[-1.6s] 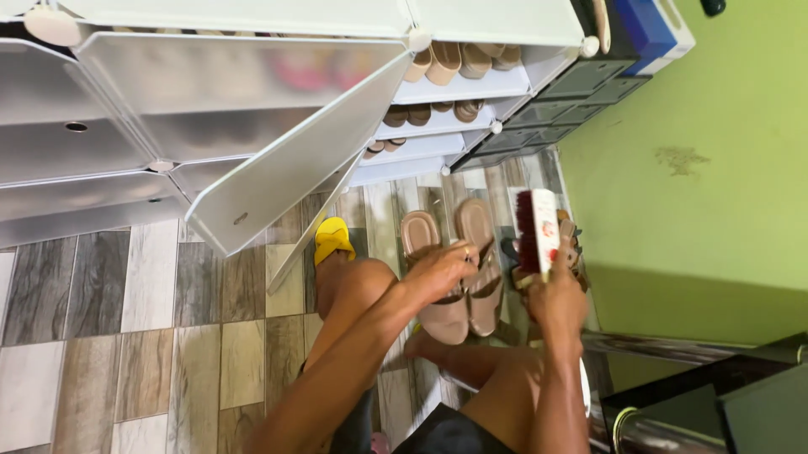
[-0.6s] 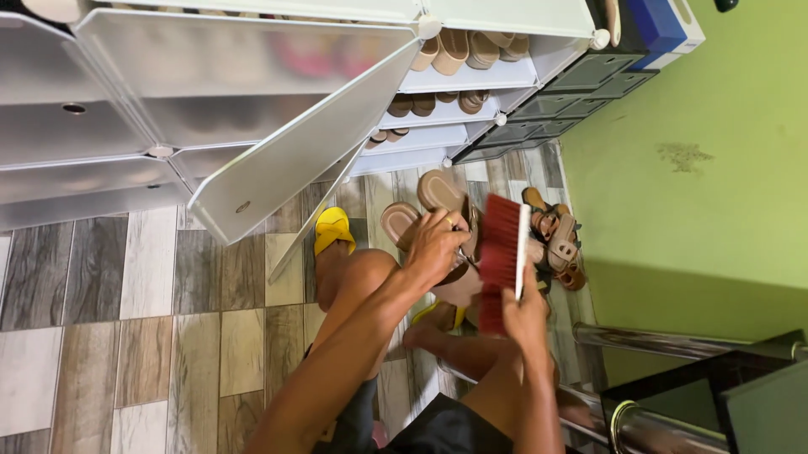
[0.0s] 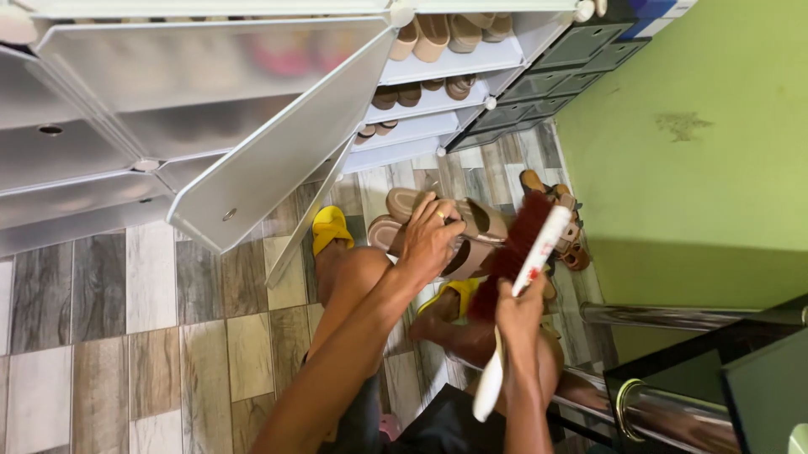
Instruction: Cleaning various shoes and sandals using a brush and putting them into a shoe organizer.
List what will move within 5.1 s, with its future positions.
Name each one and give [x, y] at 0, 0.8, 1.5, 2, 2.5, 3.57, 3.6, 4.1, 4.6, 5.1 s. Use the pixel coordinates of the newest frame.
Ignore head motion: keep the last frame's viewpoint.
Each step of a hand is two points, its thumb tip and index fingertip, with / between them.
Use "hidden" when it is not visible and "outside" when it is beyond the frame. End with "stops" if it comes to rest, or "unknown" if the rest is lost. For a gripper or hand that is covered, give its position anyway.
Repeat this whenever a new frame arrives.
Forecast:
white hand brush with red bristles: [525, 259] [551, 262] [480, 329] [549, 287] [508, 324] [485, 328] [485, 328] [504, 277] [565, 267] [497, 280]
pair of tan slide sandals with ring buckles: [442, 235] [426, 198] [478, 241] [473, 249] [474, 266] [463, 274] [462, 275] [458, 270] [450, 234] [443, 236]
left hand: [448, 243]/[461, 229] [404, 194]/[412, 193] [488, 235]/[487, 211] [474, 251]/[474, 237] [475, 263]/[483, 254] [465, 250]/[461, 229] [470, 251]/[468, 235] [482, 257]/[471, 267] [454, 217]/[455, 228] [450, 218]/[453, 235]
right hand: [510, 281]/[539, 262] [523, 289]/[546, 271] [534, 303]/[503, 292] [525, 293]/[538, 279] [524, 270]/[510, 274] [504, 277]/[491, 306] [504, 277]/[491, 306] [492, 273]/[488, 296] [564, 282]/[615, 270] [496, 296]/[529, 275]

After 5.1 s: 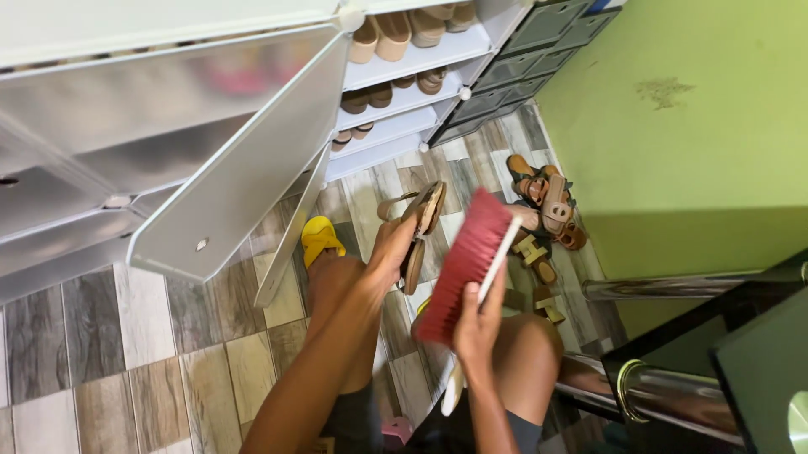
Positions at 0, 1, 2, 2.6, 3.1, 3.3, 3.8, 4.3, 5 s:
white hand brush with red bristles: [472, 267] [493, 250] [468, 302] [463, 312] [479, 262] [457, 284] [522, 240] [463, 232] [439, 217]
pair of tan slide sandals with ring buckles: [415, 230] [440, 249] [442, 253] [428, 238] [430, 206] [410, 205] [426, 216] [421, 220] [424, 241]
left hand: [418, 210]/[426, 227] [451, 229]/[448, 235] [451, 228]/[465, 236] [431, 224]/[441, 226] [437, 212]/[447, 214] [444, 213]/[445, 217] [468, 248]/[449, 233] [437, 273]/[442, 259] [440, 270]/[436, 272]
right hand: [473, 283]/[503, 257] [474, 264]/[484, 241] [471, 294]/[497, 276] [460, 315]/[487, 294] [467, 283]/[512, 265] [443, 315]/[472, 275] [512, 258]/[549, 229] [488, 237]/[502, 202] [462, 225]/[453, 190]

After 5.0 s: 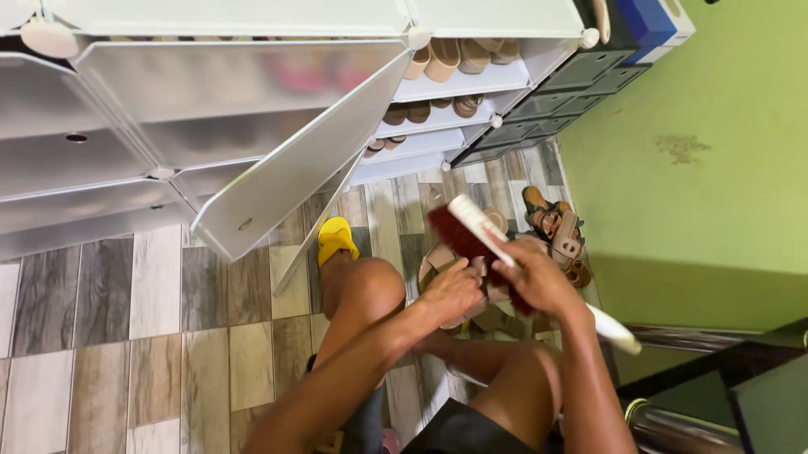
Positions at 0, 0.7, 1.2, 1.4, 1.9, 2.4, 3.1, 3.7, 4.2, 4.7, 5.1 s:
white hand brush with red bristles: [480, 248] [501, 268] [534, 265] [523, 264] [490, 283] [453, 274] [486, 280] [478, 286] [449, 308] [526, 256] [552, 253]
pair of tan slide sandals with ring buckles: [457, 267] [459, 237] [464, 236] [458, 236] [438, 235] [445, 222] [435, 219] [430, 223] [443, 226] [442, 218] [441, 219]
left hand: [470, 298]/[465, 300] [472, 292]/[482, 270] [480, 288]/[476, 261] [485, 282]/[471, 265] [475, 245]/[462, 240] [440, 219]/[467, 232] [420, 212]/[445, 206] [414, 215]/[440, 209] [428, 221]/[451, 214] [446, 216]/[454, 210] [479, 233]/[457, 217]
right hand: [502, 259]/[498, 225] [499, 296]/[526, 257] [521, 277]/[548, 246] [523, 286]/[560, 259] [481, 315]/[514, 267] [444, 317]/[469, 270] [458, 299]/[491, 281] [455, 299]/[484, 283] [438, 321]/[453, 302] [513, 264]/[521, 268] [542, 264]/[570, 239]

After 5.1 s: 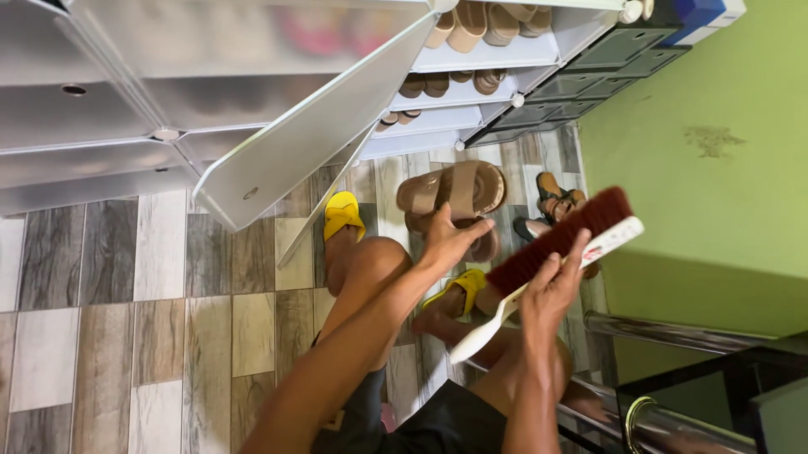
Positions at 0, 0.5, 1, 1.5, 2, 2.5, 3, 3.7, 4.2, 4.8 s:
white hand brush with red bristles: [566, 246] [558, 233] [568, 230] [532, 234] [487, 226] [487, 232] [485, 230] [543, 238] [539, 244] [537, 258]
pair of tan slide sandals with ring buckles: [452, 204] [481, 232] [480, 227] [456, 201] [478, 222] [493, 232] [491, 237] [466, 220] [457, 216] [442, 215]
left hand: [491, 221]/[468, 203] [510, 249]/[492, 225] [505, 244]/[494, 230] [498, 260]/[487, 232] [470, 277]/[470, 270] [477, 281]/[475, 282] [472, 273]/[473, 271] [468, 271]/[465, 264] [489, 252]/[467, 227] [453, 198]/[459, 197]
right hand: [555, 256]/[586, 232] [530, 243]/[525, 245] [539, 248]/[533, 240] [523, 265]/[555, 220] [501, 265]/[489, 223] [501, 250]/[478, 222] [504, 268]/[491, 224] [534, 264]/[563, 223] [523, 272]/[555, 232] [521, 274]/[582, 260]

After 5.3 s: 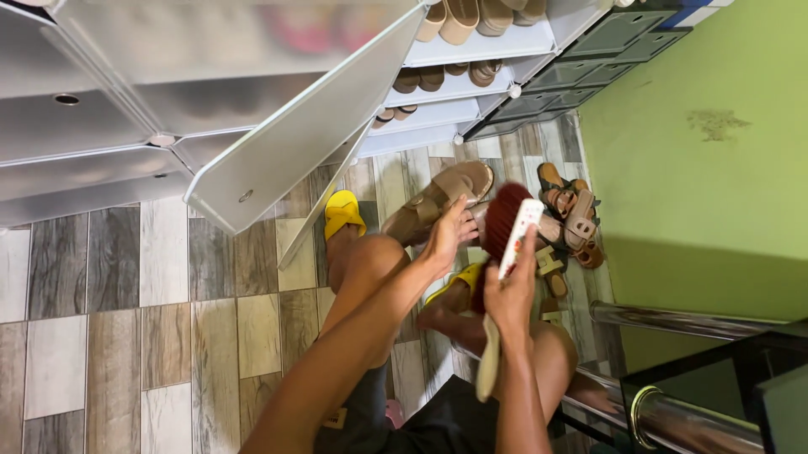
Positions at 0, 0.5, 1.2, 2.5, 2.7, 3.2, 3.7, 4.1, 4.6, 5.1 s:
white hand brush with red bristles: [508, 246] [517, 256] [511, 240] hidden hidden hidden hidden [463, 221] stops
pair of tan slide sandals with ring buckles: [442, 208] [450, 204] [445, 200] [537, 104] [548, 92] [570, 88] [554, 112] [504, 128] [491, 137] [479, 143]
left hand: [459, 197]/[464, 201] [455, 198]/[458, 197] [495, 259]/[477, 234] [467, 212]/[464, 213] [473, 212]/[469, 210] [472, 210]/[469, 211] [475, 215]/[479, 200] [455, 224]/[447, 213] [441, 226]/[439, 208] [449, 220]/[445, 204]
right hand: [494, 269]/[536, 227] [500, 277]/[529, 260] [519, 255]/[539, 204] [438, 247]/[447, 238] [456, 240]/[459, 233] [487, 212]/[471, 184] [480, 213]/[471, 203] [440, 174]/[438, 168] [396, 191]/[420, 171] [392, 184]/[411, 162]

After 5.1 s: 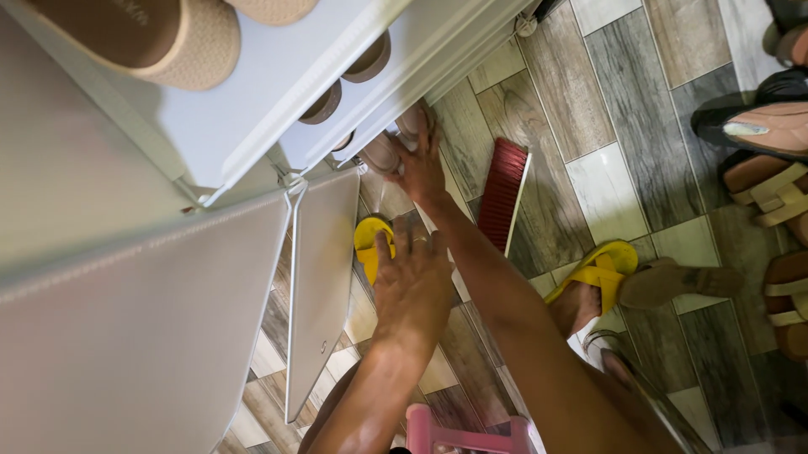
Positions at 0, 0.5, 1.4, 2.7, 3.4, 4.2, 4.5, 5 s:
pair of tan slide sandals with ring buckles: [396, 139] [394, 126] [391, 128] [383, 130] [375, 117] stops
brown sandal with cream H-shaped strap: [790, 303] [790, 303] [790, 303] [790, 303] [790, 303] [790, 303] outside outside
left hand: [445, 267]/[432, 234] [447, 262]/[429, 230] [444, 261]/[422, 230] [445, 249]/[424, 221] [534, 244]/[527, 200] [658, 315]/[715, 275] [665, 310]/[729, 273] [678, 311]/[729, 269]
right hand: [387, 177]/[390, 132] [384, 152]/[368, 132] [404, 131]/[397, 108] [384, 125]/[383, 104] [458, 158]/[457, 149] [699, 267]/[734, 266] [733, 288]/[753, 295] [749, 286]/[797, 286]

